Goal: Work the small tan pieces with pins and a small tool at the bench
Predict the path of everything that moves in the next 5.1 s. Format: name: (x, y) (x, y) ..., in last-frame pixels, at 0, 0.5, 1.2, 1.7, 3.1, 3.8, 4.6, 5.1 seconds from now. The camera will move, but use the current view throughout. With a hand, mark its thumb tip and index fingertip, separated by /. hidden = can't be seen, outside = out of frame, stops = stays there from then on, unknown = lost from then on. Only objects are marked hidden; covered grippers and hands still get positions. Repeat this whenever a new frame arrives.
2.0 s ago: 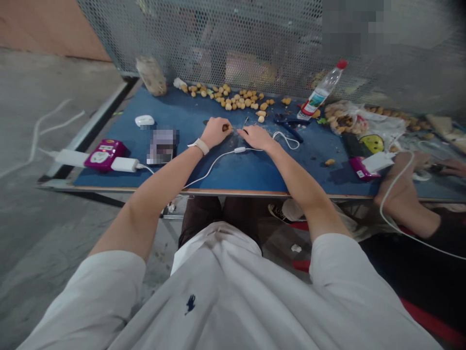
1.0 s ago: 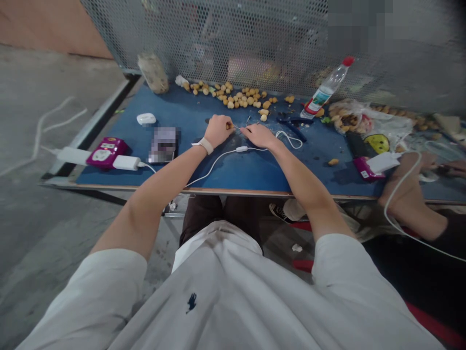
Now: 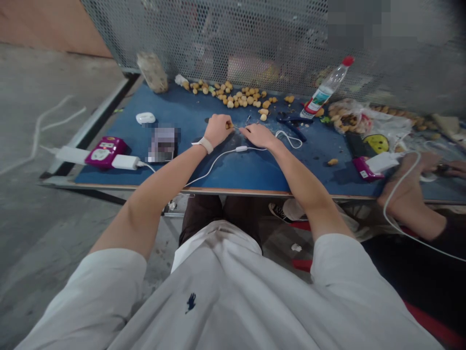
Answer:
small black-handled metal tool: (245, 128) (245, 128) (246, 128) (246, 128) (246, 128) (254, 124) (259, 128) (257, 133)
left hand: (231, 129)/(232, 128) (230, 129)/(230, 129) (230, 129)/(230, 128) (230, 129)/(231, 129) (230, 129)/(231, 129) (231, 127)/(234, 127) (247, 151)/(248, 154) (247, 151)/(245, 150)
right hand: (238, 127)/(243, 140) (237, 127)/(244, 141) (238, 127)/(244, 140) (237, 127)/(244, 140) (238, 128)/(245, 141) (246, 123)/(250, 136) (251, 124)/(257, 139) (249, 135)/(256, 137)

